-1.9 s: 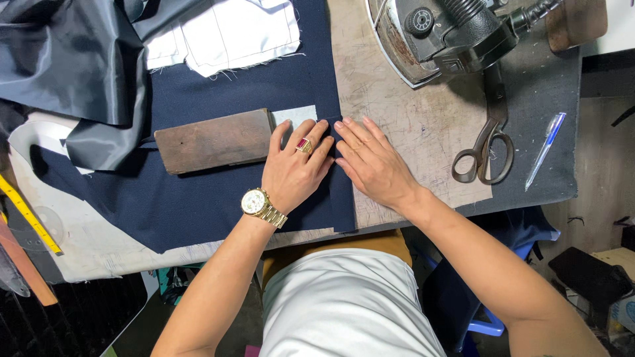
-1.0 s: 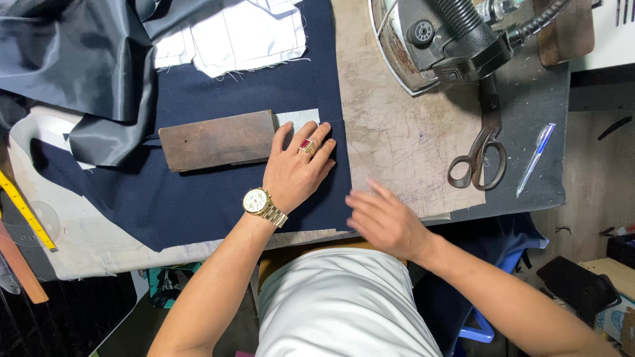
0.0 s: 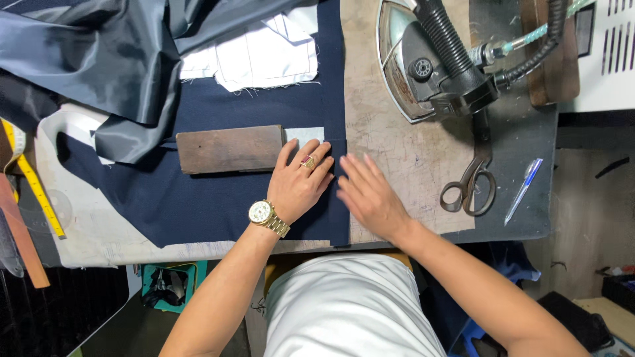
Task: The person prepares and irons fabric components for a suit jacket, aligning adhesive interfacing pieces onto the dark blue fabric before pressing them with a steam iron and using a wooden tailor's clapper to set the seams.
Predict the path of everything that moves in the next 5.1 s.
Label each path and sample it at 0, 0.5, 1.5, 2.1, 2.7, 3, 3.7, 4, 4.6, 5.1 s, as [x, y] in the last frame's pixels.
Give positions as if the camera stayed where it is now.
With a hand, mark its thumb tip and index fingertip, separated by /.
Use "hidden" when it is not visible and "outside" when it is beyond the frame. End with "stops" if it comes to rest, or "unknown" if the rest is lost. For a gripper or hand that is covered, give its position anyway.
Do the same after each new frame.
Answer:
steam iron with black handle: [439, 64] [439, 64] [370, 204] [347, 186] [344, 257] [339, 224] [337, 189] [338, 179] [335, 197] [342, 192]
left hand: [331, 172]/[332, 159] [331, 174]/[330, 160] [330, 173]/[326, 136] [332, 237]/[342, 229] [289, 249]/[298, 245] [273, 237]/[281, 233] [235, 145]/[236, 128] [235, 144]/[236, 128] unknown
right hand: [336, 192]/[336, 180] [407, 126]/[419, 111] [376, 139]/[388, 142] [339, 126]/[359, 144] [339, 216]/[363, 229] [336, 177]/[359, 192] [337, 142]/[361, 156] [336, 133]/[360, 148] [329, 157]/[354, 171] [333, 157]/[355, 169]

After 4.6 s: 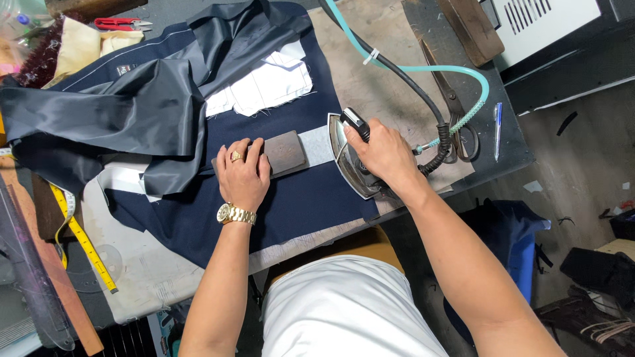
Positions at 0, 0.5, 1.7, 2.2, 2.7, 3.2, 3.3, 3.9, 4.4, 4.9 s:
steam iron with black handle: [362, 154] [365, 151] [406, 48] [407, 53] stops
wooden tailor's clapper: [263, 162] [265, 164] [340, 154] [340, 154] [320, 168] [270, 195] stops
right hand: [347, 129]/[367, 142] [350, 128]/[367, 140] [398, 65]/[396, 38] [414, 80]/[402, 64] [396, 87]/[395, 75] [335, 94]/[343, 89] [334, 94]/[344, 88] [327, 158]/[337, 139] [362, 156]/[360, 143] [346, 153]/[346, 148]

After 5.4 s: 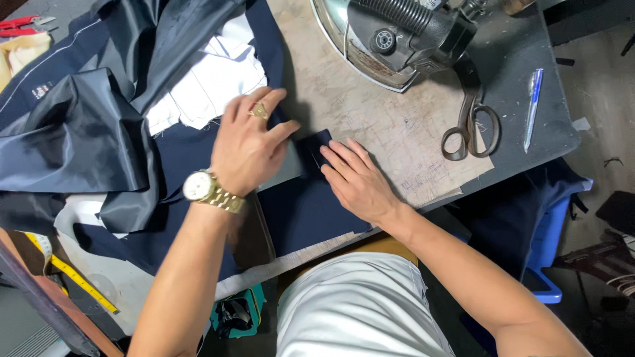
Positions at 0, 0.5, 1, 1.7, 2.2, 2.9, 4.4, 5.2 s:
left hand: [283, 136]/[294, 125] [312, 152]/[316, 126] [321, 147]/[320, 124] [293, 163]/[298, 149] [307, 166]/[308, 152] [329, 157]/[320, 151] [315, 158]/[317, 147] [318, 160]/[317, 144]
right hand: [328, 171]/[326, 164] [329, 184]/[329, 177] [340, 187]/[342, 182] [351, 212]/[350, 208] [367, 230]/[367, 227] [358, 181]/[352, 181] [334, 155]/[327, 154] [337, 166]/[333, 162]

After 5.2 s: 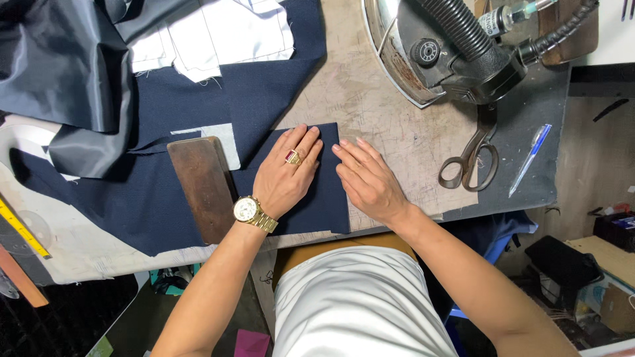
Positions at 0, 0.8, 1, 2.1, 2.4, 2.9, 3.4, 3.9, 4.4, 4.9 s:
steam iron with black handle: [446, 48] [446, 48] [446, 48] [392, 198] [364, 201] [358, 155] [347, 186] [362, 153] [414, 117] [437, 22]
wooden tailor's clapper: [204, 190] [204, 190] [204, 190] [204, 190] [204, 190] [204, 190] [214, 187] [223, 206] [322, 166] [323, 160]
left hand: [318, 157]/[323, 141] [328, 156]/[321, 147] [324, 157]/[320, 150] [315, 151]/[321, 145] [307, 144]/[324, 133] [229, 165]/[231, 146] [243, 194]/[214, 174] [253, 206]/[213, 195] [347, 173]/[323, 154] [348, 174]/[323, 155]
right hand: [338, 170]/[335, 166] [427, 98]/[452, 70] [430, 105]/[440, 87] [378, 199]/[403, 197] [335, 211]/[370, 201] [336, 133]/[367, 144] [328, 174]/[354, 175] [337, 142]/[372, 143] [393, 99]/[421, 99] outside

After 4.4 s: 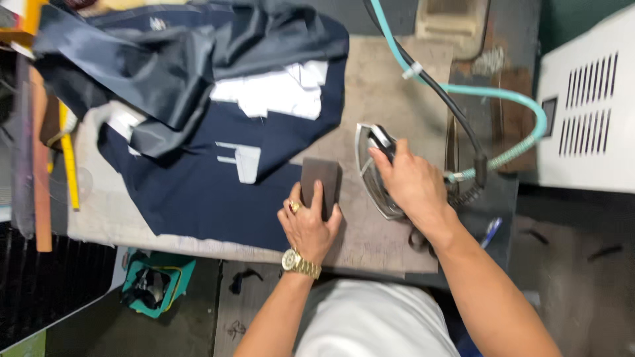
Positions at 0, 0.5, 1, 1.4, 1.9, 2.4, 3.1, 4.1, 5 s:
steam iron with black handle: [390, 171] [417, 116] stops
wooden tailor's clapper: [317, 196] [318, 193] [319, 194] [319, 193] [320, 195] [319, 195] [320, 195] [318, 197] [271, 202]
left hand: [335, 205]/[320, 182] [335, 206]/[319, 184] [335, 207]/[320, 185] [335, 206]/[320, 182] [335, 206]/[319, 183] [335, 207]/[320, 183] [335, 207]/[320, 183] [336, 206]/[318, 183] [292, 212]/[271, 186]
right hand: [374, 150]/[397, 159] [409, 80]/[426, 71] [419, 144]/[412, 122] [419, 148]/[413, 122] [419, 147]/[414, 121] [418, 145]/[413, 123] [415, 147]/[415, 122] [412, 147]/[413, 119] [306, 120]/[309, 107]

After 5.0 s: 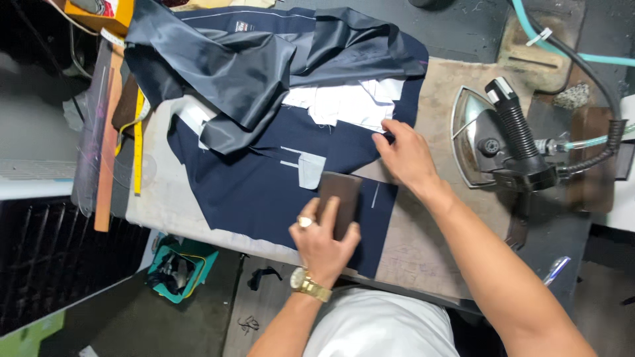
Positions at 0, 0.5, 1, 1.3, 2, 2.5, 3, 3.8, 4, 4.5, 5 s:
wooden tailor's clapper: [334, 213] [278, 176] [277, 176] [277, 176] [286, 179] [285, 182] stops
navy suit jacket with grey lining: [288, 127] [286, 125] [290, 124] [289, 125] [295, 129] [295, 130] [302, 129] stops
left hand: [352, 226]/[337, 198] [294, 187]/[281, 161] [296, 188]/[281, 161] [295, 188]/[281, 162] [302, 193]/[291, 168] [302, 194]/[291, 168] [368, 218]/[381, 213] [377, 201]/[379, 182] [378, 201]/[381, 187] [380, 198]/[383, 196] [384, 206]/[388, 197]
right hand: [376, 135]/[380, 123] [385, 159]/[392, 148] [398, 158]/[410, 143] [400, 156]/[410, 143] [399, 159]/[406, 151] [397, 158]/[406, 149] [369, 166]/[375, 141] [388, 218]/[392, 213] [388, 218]/[390, 214] [396, 217]/[397, 211] [434, 208]/[431, 204]

